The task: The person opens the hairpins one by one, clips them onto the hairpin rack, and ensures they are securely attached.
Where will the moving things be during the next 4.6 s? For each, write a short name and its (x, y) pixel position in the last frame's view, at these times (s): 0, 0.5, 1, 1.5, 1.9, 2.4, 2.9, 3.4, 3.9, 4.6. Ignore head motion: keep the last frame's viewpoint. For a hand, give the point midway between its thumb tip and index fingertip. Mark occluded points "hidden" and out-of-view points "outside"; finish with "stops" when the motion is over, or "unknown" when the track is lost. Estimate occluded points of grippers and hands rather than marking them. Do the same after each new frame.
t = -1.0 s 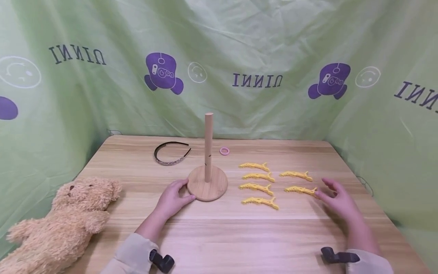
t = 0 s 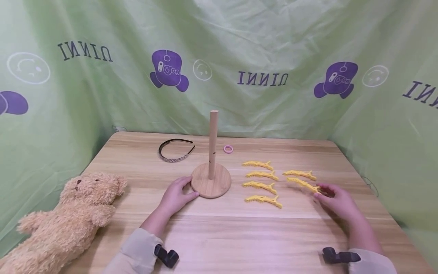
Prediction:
yellow alligator hair clip: (303, 183) (279, 171) (238, 166) (218, 170) (214, 173) stops
right hand: (317, 191) (289, 176) (249, 171) (227, 172) (224, 174) (225, 173) (251, 168) (291, 163) (308, 170) (309, 177)

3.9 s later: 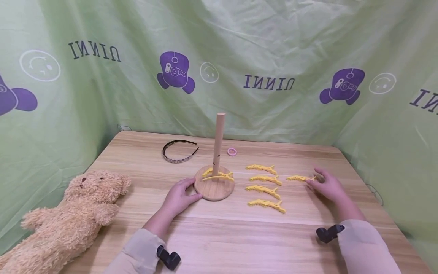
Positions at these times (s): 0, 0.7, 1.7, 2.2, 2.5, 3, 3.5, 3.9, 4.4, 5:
yellow alligator hair clip: (302, 178) (302, 180) (281, 167) (249, 168) (238, 168) (222, 169) (219, 172) stops
right hand: (312, 175) (314, 182) (292, 171) (260, 171) (249, 171) (231, 171) (228, 173) (228, 173) (240, 172) (269, 187)

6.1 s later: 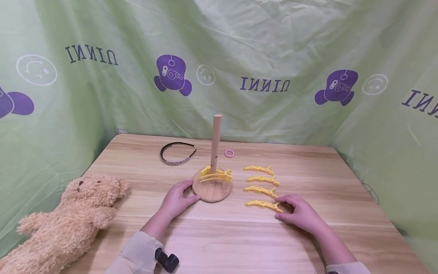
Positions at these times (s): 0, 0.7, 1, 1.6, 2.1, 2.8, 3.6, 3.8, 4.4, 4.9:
yellow alligator hair clip: (264, 205) (264, 201) (260, 190) (238, 167) (221, 165) (216, 168) stops
right hand: (276, 209) (276, 206) (271, 196) (251, 172) (232, 167) (228, 170) (238, 167) (245, 168) (269, 183) (272, 191)

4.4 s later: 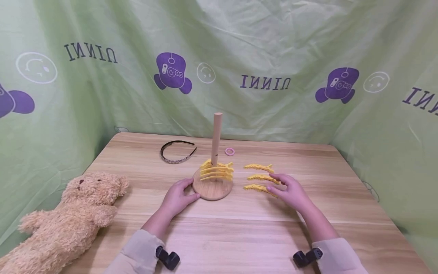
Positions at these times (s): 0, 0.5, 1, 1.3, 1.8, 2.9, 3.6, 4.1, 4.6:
yellow alligator hair clip: (260, 188) (260, 188) (261, 188) (261, 188) (263, 180) (234, 159) (219, 158) stops
right hand: (270, 181) (273, 189) (273, 192) (273, 192) (275, 186) (246, 165) (232, 161) stops

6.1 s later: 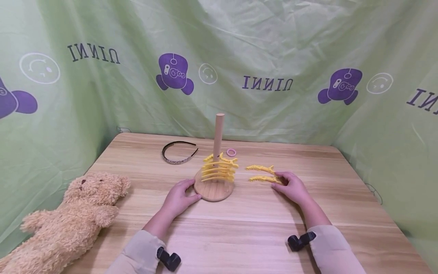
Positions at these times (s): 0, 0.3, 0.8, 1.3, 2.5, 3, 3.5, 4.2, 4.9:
yellow alligator hair clip: (265, 179) (264, 179) (265, 177) (265, 168) (232, 153) (222, 155) stops
right hand: (275, 179) (276, 180) (277, 180) (278, 169) (244, 156) (233, 156) (233, 157) (259, 158) (271, 168)

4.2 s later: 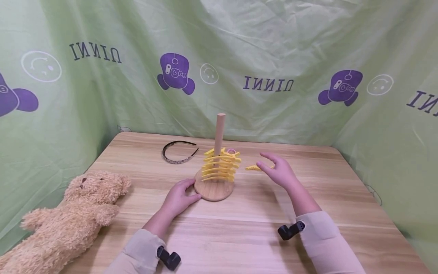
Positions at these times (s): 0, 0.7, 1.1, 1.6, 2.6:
yellow alligator hair clip: (255, 167) (255, 167) (261, 167) (263, 165) (254, 148)
right hand: (259, 158) (271, 168) (271, 169) (272, 169) (267, 149)

